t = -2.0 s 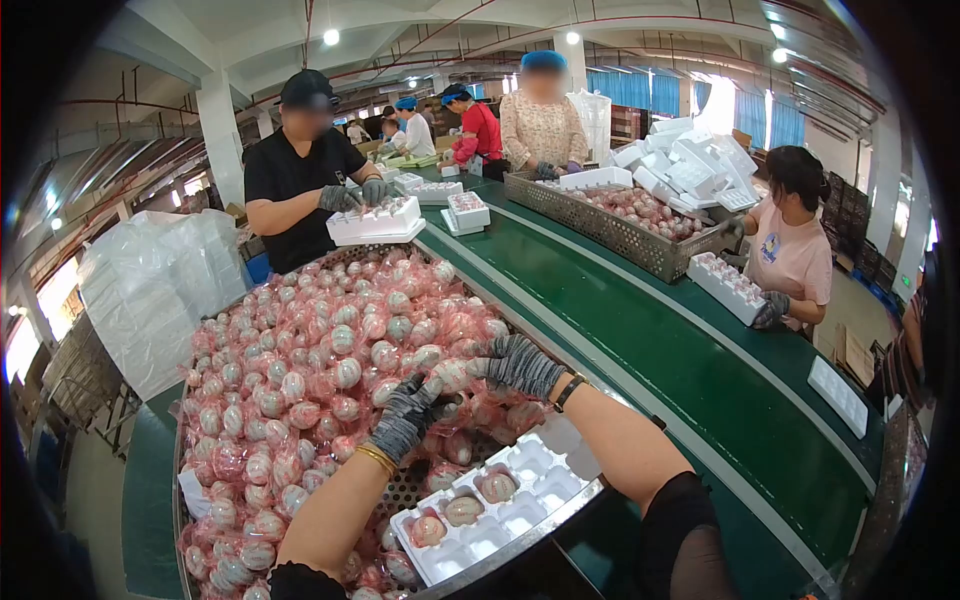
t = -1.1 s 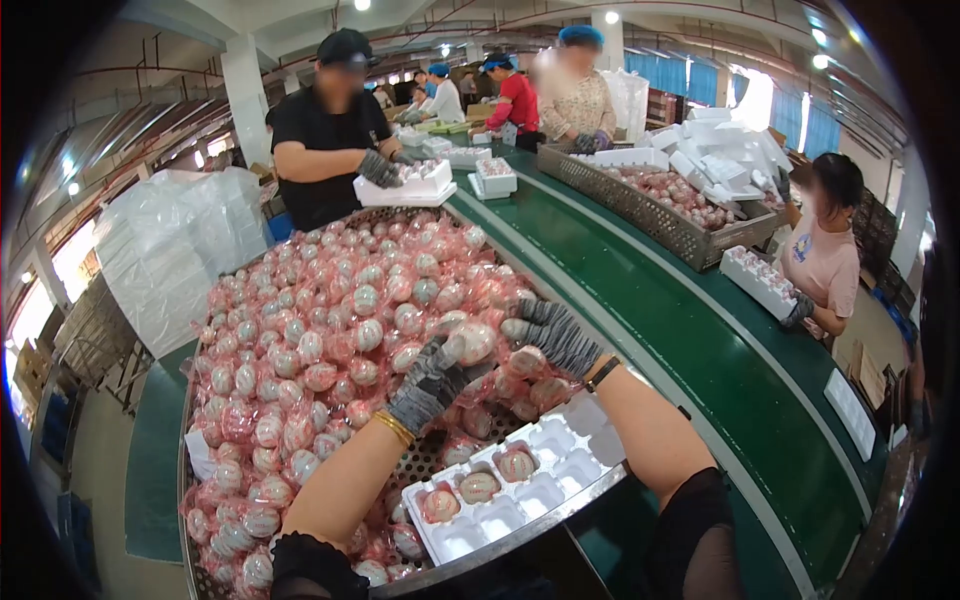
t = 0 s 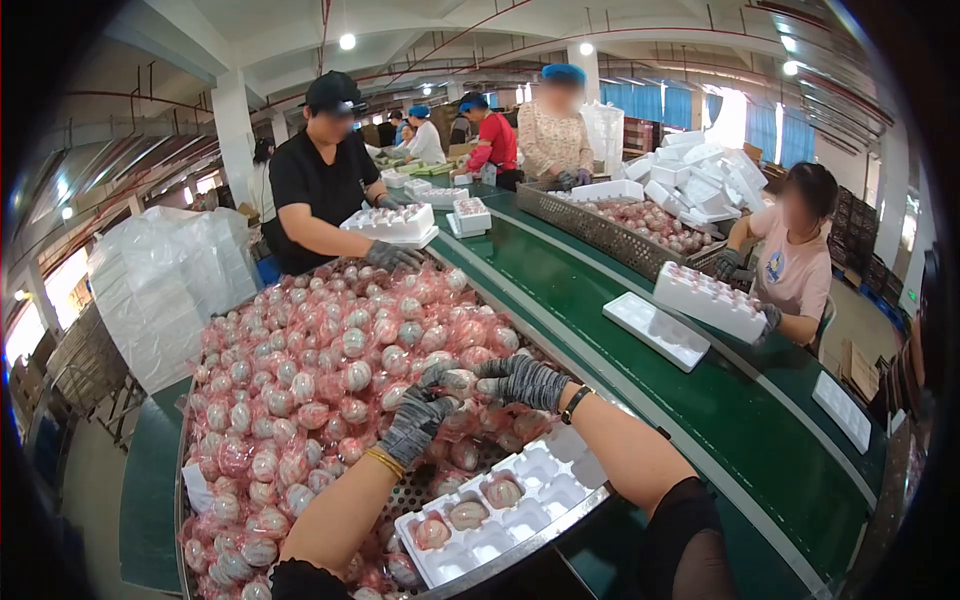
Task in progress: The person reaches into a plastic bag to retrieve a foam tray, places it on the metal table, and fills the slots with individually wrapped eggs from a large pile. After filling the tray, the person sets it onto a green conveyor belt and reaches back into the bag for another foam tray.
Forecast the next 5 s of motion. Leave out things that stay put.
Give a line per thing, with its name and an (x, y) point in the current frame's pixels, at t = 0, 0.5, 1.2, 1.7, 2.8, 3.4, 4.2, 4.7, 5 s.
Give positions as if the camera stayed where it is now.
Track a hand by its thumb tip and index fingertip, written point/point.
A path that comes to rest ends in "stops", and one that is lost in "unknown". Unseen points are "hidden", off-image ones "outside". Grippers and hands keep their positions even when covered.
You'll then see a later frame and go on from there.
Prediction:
plastic-wrapped egg: (458, 384) (452, 379) (495, 432) (538, 458) (536, 470) stops
plastic-wrapped egg: hidden hidden hidden hidden hidden (381, 393) (474, 421) (552, 447) (558, 452)
left hand: (459, 399)/(458, 370) (450, 378)/(449, 356) (515, 452)/(510, 410) (541, 480)/(555, 443) (410, 414)/(392, 375) (393, 389)/(393, 388) (462, 433)/(462, 405) (518, 509)/(504, 464) (516, 509)/(504, 466)
right hand: (481, 386)/(473, 378) (477, 383)/(472, 365) (528, 382)/(534, 355) (537, 384)/(542, 371) (535, 382)/(537, 368) (532, 369)/(532, 359) (476, 433)/(469, 398) (562, 439)/(551, 419) (568, 451)/(562, 434)

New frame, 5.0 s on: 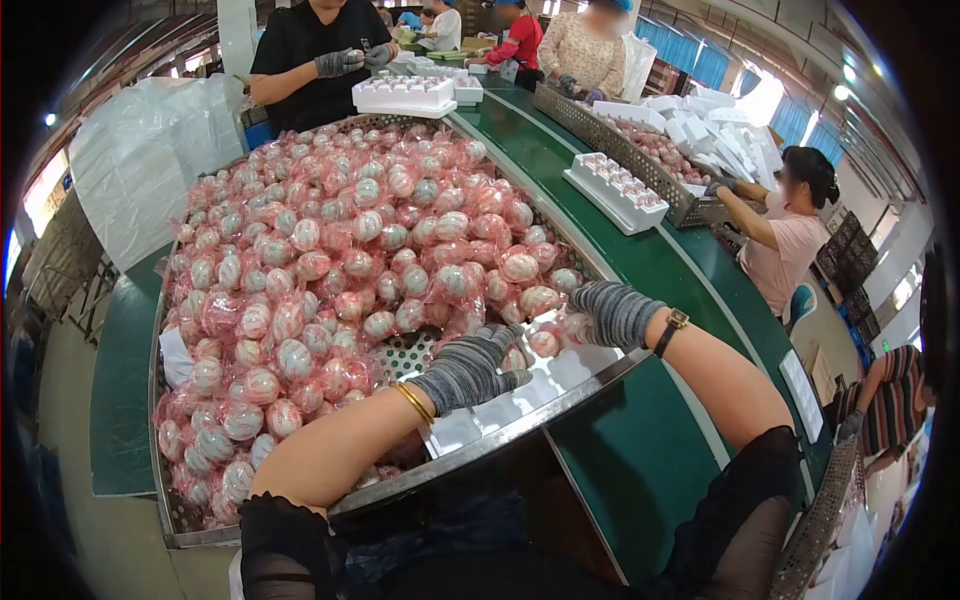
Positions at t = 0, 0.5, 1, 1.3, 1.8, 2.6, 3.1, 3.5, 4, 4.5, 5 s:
plastic-wrapped egg: hidden hidden hidden hidden (528, 268) (527, 262) (471, 263) (472, 268) (468, 262) (598, 280) (605, 347)
left hand: (527, 378)/(516, 333) (527, 380)/(518, 339) (527, 377)/(522, 337) (528, 378)/(522, 339) (528, 378)/(521, 338) (530, 377)/(525, 334) (460, 267)/(474, 273) (471, 280)/(463, 250) (446, 277)/(438, 251) (527, 382)/(521, 328) (532, 381)/(521, 330)
right hand: (580, 328)/(575, 311) (568, 301)/(566, 309) (580, 330)/(580, 308) (559, 322)/(564, 310) (572, 335)/(562, 317) (529, 305)/(527, 261) (466, 305)/(456, 257) (470, 284)/(456, 225) (461, 281)/(465, 225) (596, 292)/(581, 266) (611, 349)/(586, 332)

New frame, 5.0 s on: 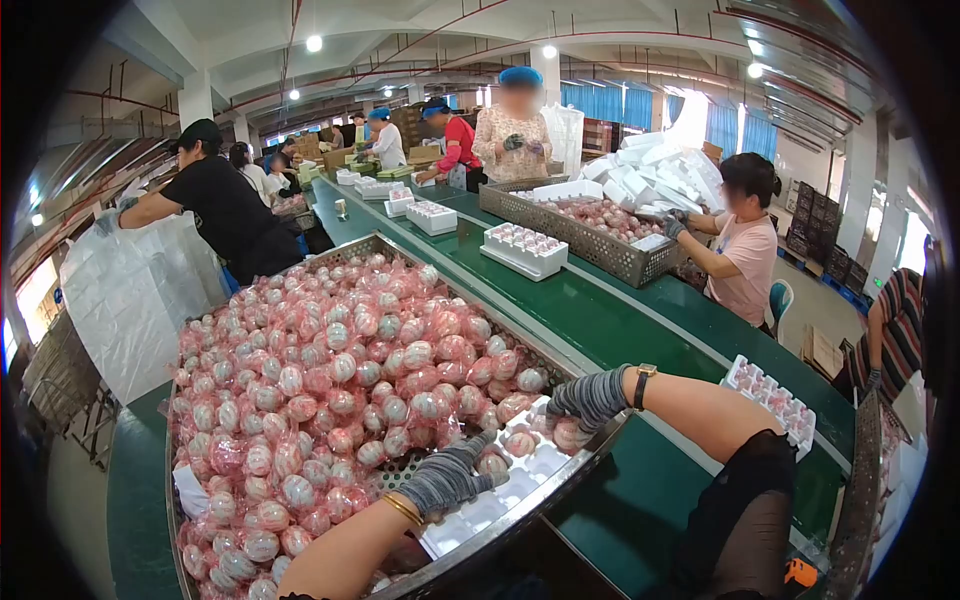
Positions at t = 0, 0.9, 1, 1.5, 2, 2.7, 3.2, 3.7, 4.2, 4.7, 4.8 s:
white foam egg tray: (502, 480) (491, 476) (491, 477) (478, 483) (480, 485) (484, 479) (484, 480) (482, 477) (483, 473) (481, 481) (481, 481)
plastic-wrapped egg: (570, 432) (556, 442) (556, 444) (538, 451) stops
plastic-wrapped egg: hidden hidden hidden (419, 399) (446, 393) (548, 456) (540, 457) (543, 460) hidden hidden hidden
plastic-wrapped egg: hidden hidden hidden hidden hidden hidden hidden (435, 403) (430, 408) (420, 414) (415, 427)
left hand: (506, 478)/(490, 437) (508, 499)/(497, 439) (506, 500)/(496, 443) (502, 501)/(499, 455) (430, 422)/(431, 400) (495, 507)/(495, 481) (489, 508)/(492, 484) (491, 507)/(494, 481) (490, 512)/(501, 483) (409, 424)/(390, 395) (405, 420)/(396, 397)
right hand: (579, 431)/(552, 422) (571, 442)/(563, 438) (568, 446)/(562, 441) (428, 414)/(424, 393) (441, 410)/(436, 352) (563, 479)/(528, 457) (522, 428)/(514, 434) (529, 458)/(523, 449) (446, 419)/(429, 407) (426, 388)/(417, 382) (414, 399)/(404, 386)

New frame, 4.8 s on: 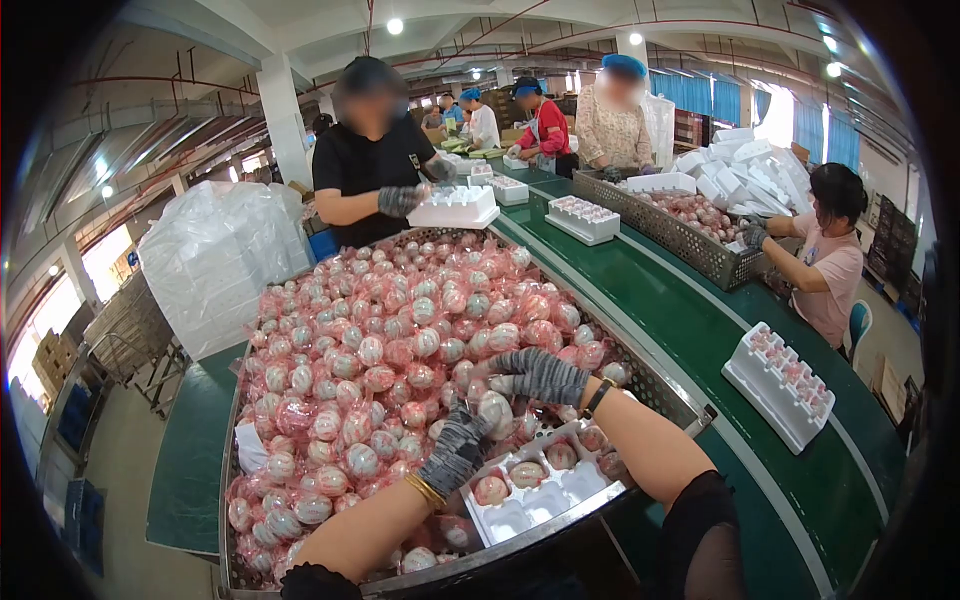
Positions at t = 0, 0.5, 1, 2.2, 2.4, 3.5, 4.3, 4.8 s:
white foam egg tray: (552, 475) (552, 475) (557, 475) (550, 470) (540, 479) (522, 486) (527, 483) (512, 481)
plastic-wrapped egg: (494, 411) (545, 396) (575, 479) stops
plastic-wrapped egg: hidden hidden (583, 359) (565, 355) (519, 475) (537, 509) stops
left hand: (484, 403)/(478, 378) (518, 424)/(521, 407) (540, 497)/(539, 443) (531, 474)/(534, 447) (519, 472)/(526, 439) (520, 471)/(527, 452) (517, 478)/(523, 457) (512, 517)/(533, 450)
right hand: (497, 383)/(488, 368) (547, 417)/(538, 383) (582, 478)/(574, 469) (574, 371)/(569, 344) (537, 490)/(528, 449) (540, 496)/(533, 494) (528, 457)/(530, 446) (542, 383)/(543, 359)

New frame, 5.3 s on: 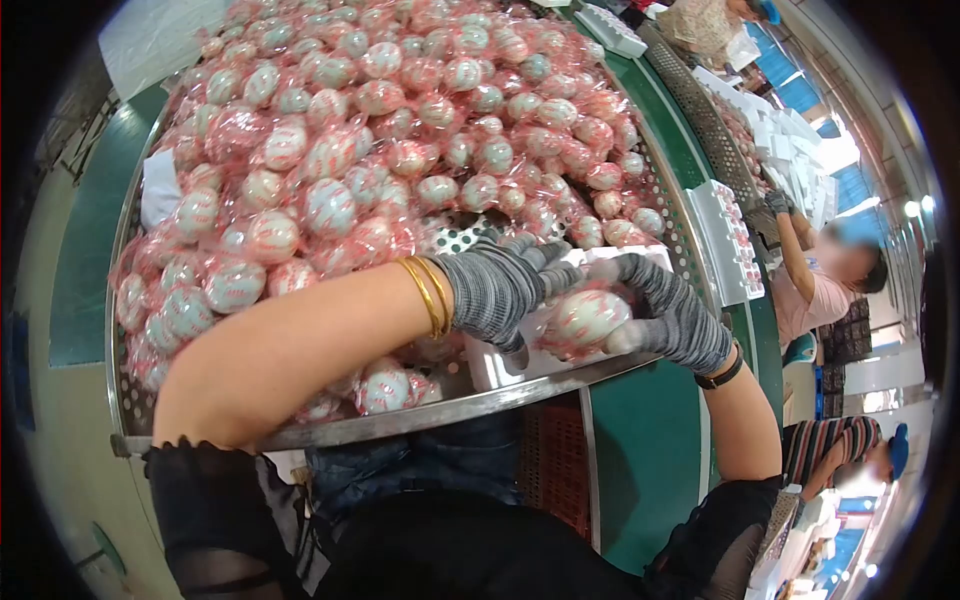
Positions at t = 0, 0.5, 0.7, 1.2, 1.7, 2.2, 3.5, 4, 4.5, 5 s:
white foam egg tray: (570, 315) (565, 317) (555, 323) (568, 319) (577, 317) (589, 310) (609, 304) (616, 299) (611, 303) (608, 306)
plastic-wrapped egg: (560, 337) (560, 337) (560, 337) (560, 337) (560, 337) (609, 294) (554, 343) (551, 341) stops
plastic-wrapped egg: (585, 321) (524, 354) (524, 354) (573, 249) hidden hidden hidden hidden hidden hidden
plastic-wrapped egg: hidden hidden hidden hidden hidden hidden (579, 207) (579, 207) (600, 195) (519, 348)
left hand: (512, 349)/(563, 270) (475, 365)/(514, 265) (467, 363)/(508, 267) (487, 363)/(509, 263) (516, 366)/(531, 319) (535, 360)/(546, 286) (571, 345)/(580, 336) (590, 314)/(608, 307) (613, 227)/(620, 186) (537, 361)/(557, 331)
right hand: (615, 346)/(590, 275) (527, 355)/(508, 331) (529, 354)/(516, 326) (584, 252)/(567, 227) (596, 350)/(594, 336) (638, 312)/(638, 298) (663, 351)/(665, 326) stops

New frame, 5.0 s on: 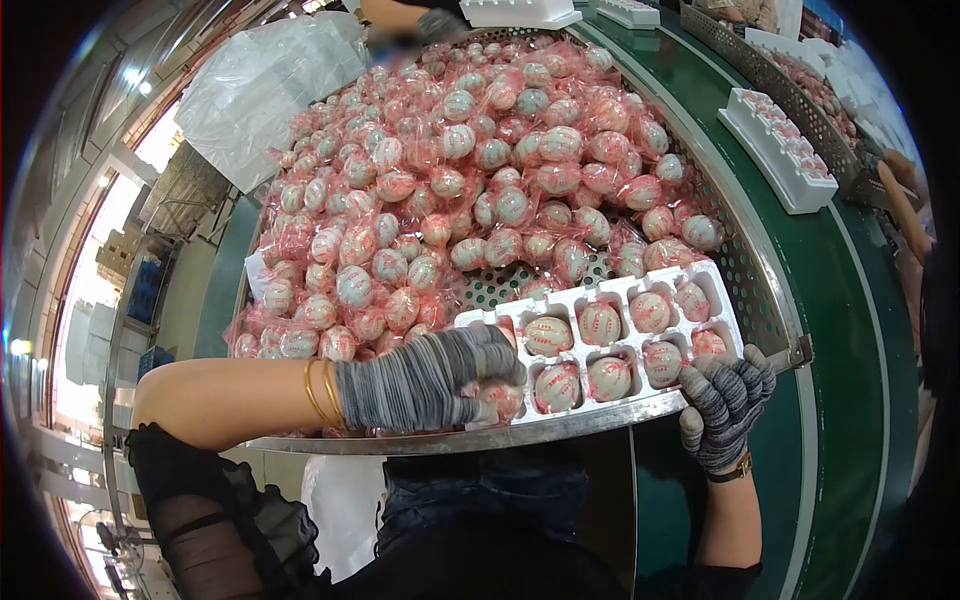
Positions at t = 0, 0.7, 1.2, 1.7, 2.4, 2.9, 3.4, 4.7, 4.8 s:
white foam egg tray: (600, 349) (625, 365) (601, 353) (580, 350) (782, 97) (837, 279) (836, 279) (815, 195) (815, 195)
left hand: (489, 410)/(518, 381) (491, 407)/(516, 396) (492, 333)/(498, 313) (482, 308)/(494, 294) (366, 178)/(379, 126) (371, 315)/(373, 267) (373, 316)/(375, 269) (387, 351)/(397, 298) (400, 396)/(425, 341)
right hand: (682, 410)/(687, 378) (683, 406)/(689, 381) (683, 307)/(701, 315) (697, 265)/(671, 287) (905, 231)/(880, 190) (875, 346)/(866, 334) (848, 390)/(841, 385) (817, 228)/(796, 222) (586, 270)/(579, 240)

